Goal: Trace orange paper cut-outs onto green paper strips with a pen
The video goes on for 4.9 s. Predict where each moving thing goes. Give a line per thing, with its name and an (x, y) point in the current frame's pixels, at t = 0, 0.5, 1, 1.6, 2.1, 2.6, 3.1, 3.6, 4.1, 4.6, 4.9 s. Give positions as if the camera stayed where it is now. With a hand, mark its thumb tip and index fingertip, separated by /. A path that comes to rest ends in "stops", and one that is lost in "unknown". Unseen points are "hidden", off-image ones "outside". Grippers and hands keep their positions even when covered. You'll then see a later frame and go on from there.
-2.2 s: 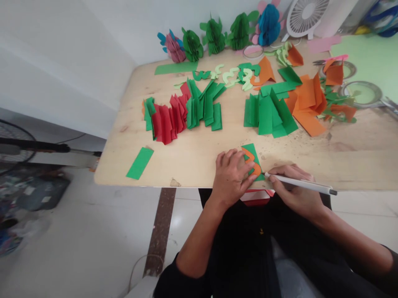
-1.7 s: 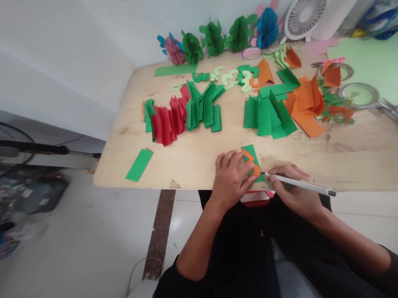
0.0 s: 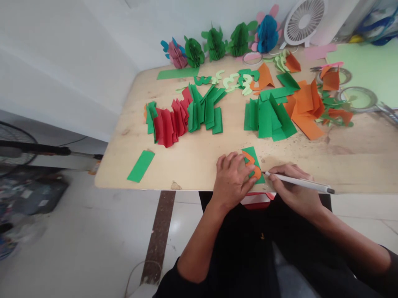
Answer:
white pen: (298, 182) (298, 181) (299, 180) (298, 180) (299, 180) (304, 182) (287, 198) (281, 203) stops
left hand: (257, 178)/(255, 169) (257, 178)/(255, 169) (257, 179)/(255, 169) (257, 178)/(255, 169) (257, 179)/(255, 169) (257, 179)/(255, 169) (257, 179)/(253, 167) (259, 180)/(254, 168) (259, 180)/(252, 169) (249, 183)/(249, 169) (242, 191)/(248, 172)
right hand: (272, 175)/(270, 177) (270, 174)/(268, 175) (272, 175)/(270, 176) (271, 174)/(271, 176) (271, 174)/(271, 178) (274, 176)/(270, 174) (268, 183)/(262, 175) (266, 187)/(258, 178) stops

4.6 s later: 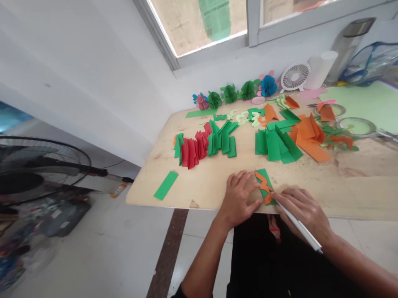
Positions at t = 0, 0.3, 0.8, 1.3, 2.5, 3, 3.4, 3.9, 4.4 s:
white pen: (297, 224) (296, 223) (301, 200) (284, 180) (286, 185) (290, 188) (291, 185) stops
left hand: (263, 203)/(262, 188) (256, 211)/(261, 191) (254, 209)/(260, 191) stops
right hand: (279, 206)/(269, 196) (279, 207)/(269, 196) (275, 192)/(267, 184) (260, 178)/(258, 176) (262, 181)/(260, 179) (265, 183)/(264, 182) stops

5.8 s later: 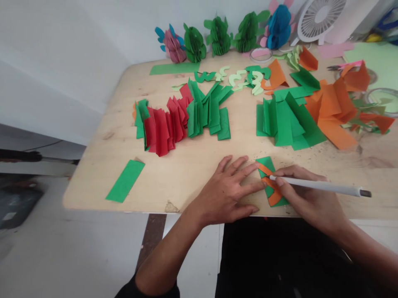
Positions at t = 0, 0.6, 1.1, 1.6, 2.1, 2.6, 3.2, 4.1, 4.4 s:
white pen: (319, 185) (321, 185) (322, 187) (307, 181) (336, 221) (314, 231) (315, 232) (324, 209) (321, 209)
left hand: (258, 212)/(266, 187) (258, 212)/(265, 187) (259, 212)/(265, 187) (258, 211)/(266, 186) (258, 213)/(265, 187) (261, 214)/(269, 188) (268, 230)/(273, 201) (264, 226)/(273, 200) (264, 225)/(272, 200)
right hand: (276, 180)/(274, 179) (277, 179)/(276, 178) (278, 180)/(276, 179) (271, 175)/(267, 173) (295, 192)/(284, 183) (288, 207)/(277, 195) (288, 207)/(277, 196) (284, 196)/(277, 192) (283, 195)/(277, 193)

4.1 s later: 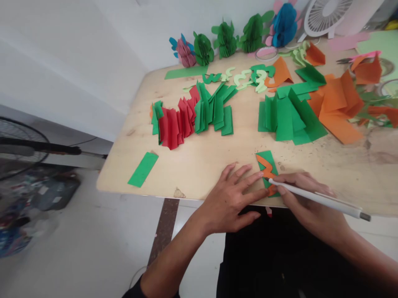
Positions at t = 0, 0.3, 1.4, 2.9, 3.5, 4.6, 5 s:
right hand: (279, 187)/(274, 183) (278, 185)/(272, 183) (285, 188)/(280, 187) (282, 187)/(278, 184) (277, 186)/(273, 182) (281, 189)/(279, 191) (280, 189)/(277, 191)

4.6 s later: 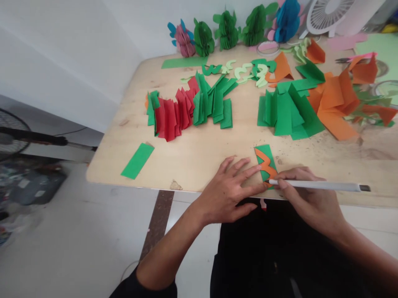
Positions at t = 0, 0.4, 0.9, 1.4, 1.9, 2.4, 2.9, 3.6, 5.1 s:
white pen: (317, 185) (315, 183) (318, 184) (322, 182) (324, 180) (324, 182) (316, 183) (323, 182) (373, 196)
left hand: (257, 206)/(268, 187) (256, 205)/(268, 187) (256, 205)/(268, 187) (255, 205)/(267, 188) (255, 206)/(268, 188) (256, 206)/(268, 188) (257, 206)/(268, 187) (256, 206)/(268, 188) (264, 174)/(264, 168)
right hand: (279, 181)/(276, 184) (278, 181)/(274, 183) (280, 180)/(277, 184) (283, 177)/(281, 179) (285, 176)/(282, 178) (286, 175)/(283, 179) (279, 180)/(276, 184) (284, 176)/(281, 180) (322, 180)/(312, 173)

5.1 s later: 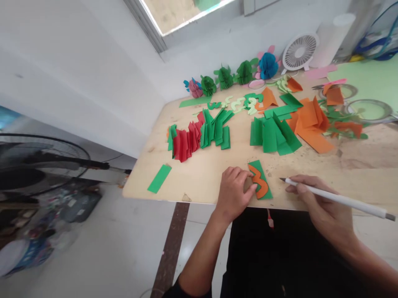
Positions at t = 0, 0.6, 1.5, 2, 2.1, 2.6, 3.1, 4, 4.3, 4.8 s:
white pen: (336, 198) (331, 198) (330, 203) (315, 202) (322, 199) (327, 199) (326, 198) (325, 202) (327, 202) (331, 201)
orange wavy paper cut-out: (258, 180) (262, 184) (267, 185) (282, 178) (287, 175) (292, 173) (292, 174) (290, 174) (292, 174) (293, 173)
folded green paper strip: (261, 180) (264, 182) (264, 184) (264, 184) (264, 183) (260, 182) (254, 179) (202, 171) stops
folded green paper strip: (269, 136) (269, 136) (269, 136) (269, 136) (269, 136) (269, 136) (269, 136) (269, 136) (268, 137) (257, 179)
left hand: (255, 185)/(254, 180) (255, 186)/(257, 185) (253, 175)/(254, 176) (264, 173)/(263, 169) (264, 181)/(261, 171) (267, 198)/(264, 186) (260, 197)/(258, 193) (235, 163)/(237, 160) (264, 148)/(261, 150) (255, 194)/(254, 201)
right hand: (296, 187)/(290, 182) (297, 188)/(290, 182) (300, 187)/(291, 177) (291, 185)/(290, 178) (295, 183)/(295, 175) (301, 181)/(301, 174) (301, 182)/(301, 175) (300, 184)/(298, 176) (302, 184)/(300, 176) (303, 181)/(302, 175)

